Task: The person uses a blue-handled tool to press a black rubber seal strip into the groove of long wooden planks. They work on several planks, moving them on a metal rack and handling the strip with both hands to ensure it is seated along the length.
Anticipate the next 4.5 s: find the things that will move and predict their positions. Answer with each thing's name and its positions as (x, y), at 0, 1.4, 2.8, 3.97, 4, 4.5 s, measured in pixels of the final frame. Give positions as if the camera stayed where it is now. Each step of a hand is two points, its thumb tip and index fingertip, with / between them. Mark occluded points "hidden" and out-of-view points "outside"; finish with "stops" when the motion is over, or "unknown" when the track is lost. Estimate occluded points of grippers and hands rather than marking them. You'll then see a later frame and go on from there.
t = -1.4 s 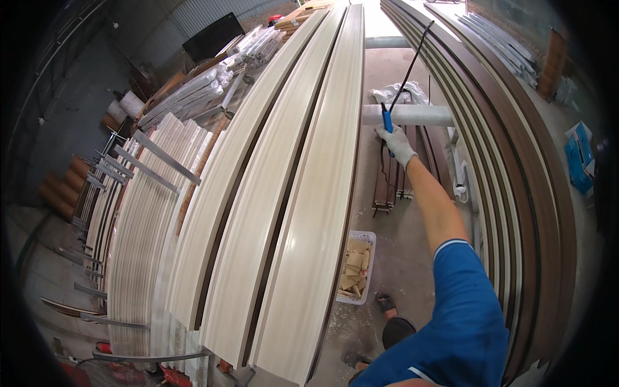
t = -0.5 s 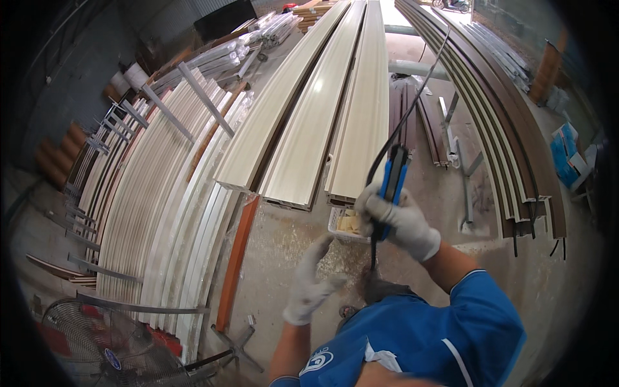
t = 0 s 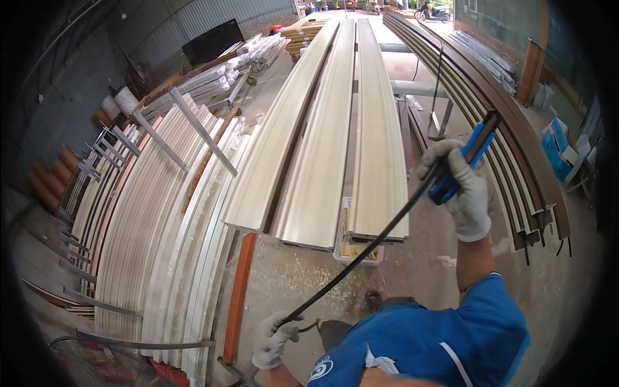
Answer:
blue and black utility knife: (466, 157) (267, 70) (298, 32) (305, 35) (305, 34) (284, 44)
black rubber seal strip: (414, 198) (253, 123) (297, 50) (297, 33) (297, 33) (302, 30)
left hand: (299, 322)/(302, 318) (212, 172)/(215, 170) (258, 95)/(260, 97) (264, 77)/(266, 78) (265, 75)/(267, 76) (299, 50)/(301, 47)
right hand: (454, 149)/(434, 154) (261, 66)/(273, 66) (293, 39)/(296, 38) (300, 36)/(302, 36) (300, 36)/(303, 36) (280, 45)/(281, 44)

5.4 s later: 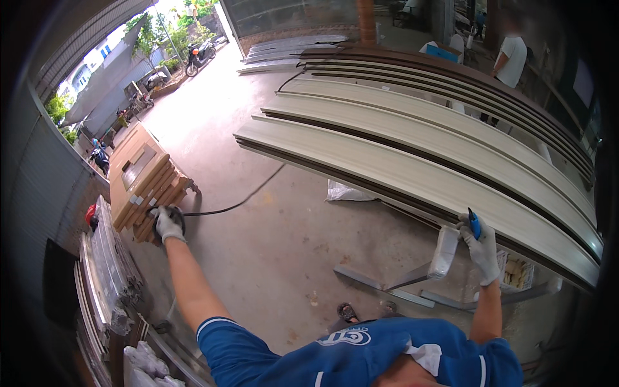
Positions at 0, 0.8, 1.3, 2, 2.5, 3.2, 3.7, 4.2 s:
blue and black utility knife: (475, 224) (425, 183) (459, 183) (481, 198) (472, 200) (499, 249) (513, 244) (514, 240)
black rubber seal strip: (189, 214) (289, 75) (306, 83) (277, 76) (235, 99) (259, 120) hidden hidden
long cream and brown plank: (430, 189) (399, 174) (406, 186) (409, 202) (388, 205) (442, 204) (475, 215) (471, 205)
left hand: (159, 204)/(163, 204) (276, 69)/(272, 72) (306, 60)/(308, 64) (274, 58)/(276, 60) (245, 78)/(250, 80) (260, 119)/(258, 124) (305, 131)/(303, 133) (334, 127)/(333, 129)
right hand: (464, 229)/(463, 217) (427, 187)/(426, 172) (456, 183)/(466, 177) (475, 192)/(486, 198) (458, 192)/(469, 204) (498, 233)/(492, 240) (506, 230)/(501, 241) (508, 224)/(505, 231)

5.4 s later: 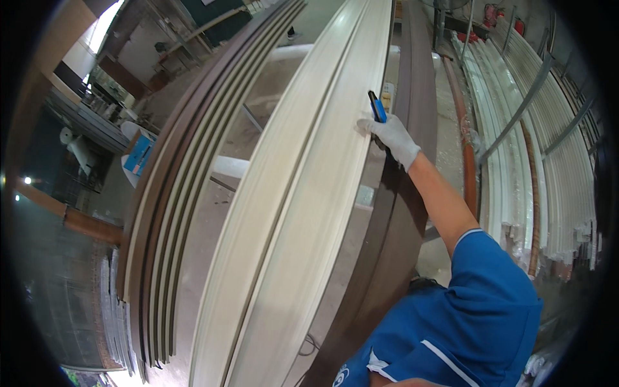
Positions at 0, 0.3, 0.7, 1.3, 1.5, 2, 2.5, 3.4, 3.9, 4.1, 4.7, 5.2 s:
blue and black utility knife: (379, 113) (407, 114) (434, 124) (460, 148) (453, 165) (413, 302) outside (490, 183) (522, 103) (509, 75) (476, 31) (445, 6)
black rubber seal strip: hidden hidden outside outside outside outside outside (428, 266) (471, 128) (459, 103) (441, 54) (431, 33)
long cream and brown plank: (392, 227) (389, 237) (386, 257) (372, 295) (378, 311) (379, 361) (351, 128) stops
long cream and brown plank: (327, 174) (293, 110) stops
left hand: (227, 365)/(228, 364) outside outside outside outside outside outside (457, 208)/(454, 200) (483, 104)/(482, 99) (470, 77)/(469, 73) (448, 34)/(446, 33) (430, 15)/(428, 15)
right hand: (359, 123)/(363, 125) (389, 108)/(392, 114) (425, 112)/(414, 111) (454, 133)/(441, 130) (447, 152)/(434, 146) (394, 312)/(377, 294) outside (489, 197)/(486, 187) (519, 107)/(509, 103) (504, 77)/(497, 74) (469, 26)/(469, 29) (439, 4)/(438, 6)

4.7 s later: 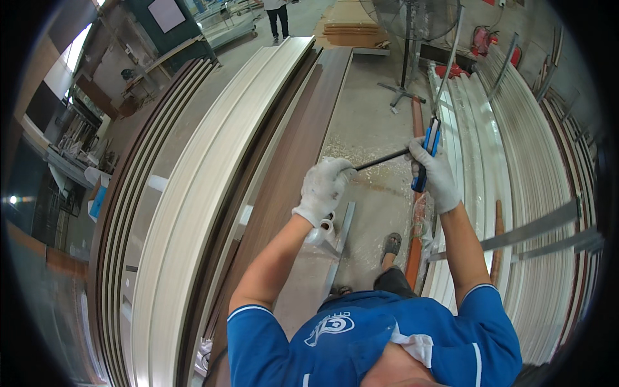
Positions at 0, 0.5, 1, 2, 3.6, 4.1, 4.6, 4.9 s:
blue and black utility knife: (427, 154) (389, 65) (352, 36) (334, 45) stops
black rubber seal strip: (260, 298) (297, 192) (291, 134) (308, 85) stops
left hand: (349, 173)/(347, 167) (341, 102)/(339, 100) (322, 65)/(319, 66) (322, 67)/(320, 67) stops
right hand: (410, 144)/(410, 148) (375, 61)/(376, 66) (340, 38)/(343, 40) (329, 49)/(327, 51) stops

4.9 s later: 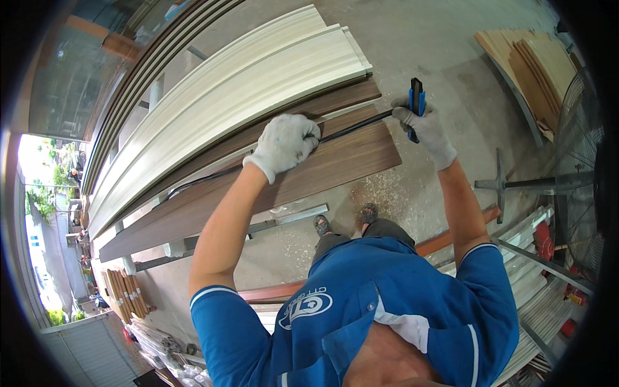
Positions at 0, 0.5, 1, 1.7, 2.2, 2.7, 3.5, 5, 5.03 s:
blue and black utility knife: (416, 108) (413, 109) (412, 113) (410, 114) (409, 113) (411, 114) (414, 121) (344, 154) (346, 143)
black rubber seal strip: (222, 174) (220, 175) (235, 170) (239, 169) (250, 165) (258, 163) (254, 170) (228, 193) (229, 193)
long cream and brown plank: (213, 200) (213, 200) (220, 195) (221, 194) (228, 189) (236, 188) (232, 197) (208, 222) (210, 222)
left hand: (312, 142)/(313, 138) (311, 143)/(310, 138) (330, 193)/(316, 137) (345, 185)/(330, 133) (360, 180)/(344, 129) (370, 179)/(355, 125) (387, 179)/(377, 129) (337, 176)/(330, 159) (332, 175)/(327, 159)
right hand: (394, 110)/(393, 105) (391, 110)/(391, 105) (390, 112)/(391, 108) (390, 113)/(392, 113) (391, 112)/(394, 117) (391, 112)/(393, 115) (400, 112)/(399, 119) (353, 151)/(350, 141) (352, 144)/(348, 134)

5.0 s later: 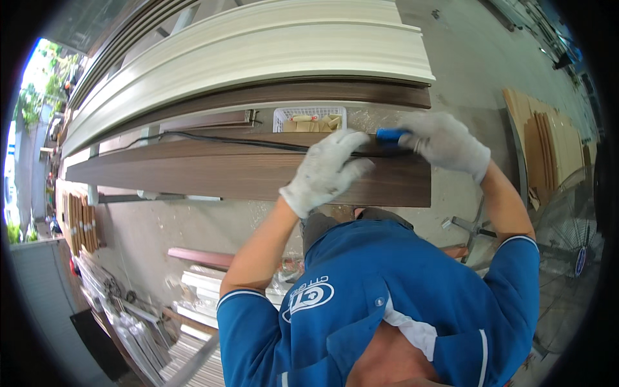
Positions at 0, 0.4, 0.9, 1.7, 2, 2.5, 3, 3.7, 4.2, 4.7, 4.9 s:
blue and black utility knife: (391, 136) (374, 134) (368, 146) (452, 146) (444, 145) (430, 147) (436, 150) (420, 146) (421, 151) (429, 151) (434, 151)
black rubber seal strip: (247, 142) (253, 139) (260, 140) (282, 139) (291, 138) (283, 138) (288, 140) (298, 140) (298, 142) (314, 147) (315, 145)
long cream and brown plank: (213, 168) (221, 164) (224, 164) (247, 160) (253, 161) (249, 161) (263, 159) (252, 151) (244, 157) (295, 153) (296, 152)
left hand: (367, 162)/(367, 145) (366, 186)/(354, 146) (365, 201)/(355, 147) (375, 210)/(368, 149) (381, 214)/(379, 149) (380, 212)/(383, 148) (385, 216)/(392, 150) (404, 214)/(405, 153) (400, 212)/(406, 157) (404, 208)/(417, 156) (408, 209)/(418, 155)
right hand: (398, 140)/(396, 129) (378, 139)/(368, 125) (385, 148)/(378, 139) (444, 165)/(442, 140) (441, 151)/(440, 136) (431, 150)/(429, 143) (432, 167)/(432, 159) (418, 165)/(415, 155) (421, 169)/(415, 158) (424, 173)/(416, 159) (427, 174)/(420, 162)

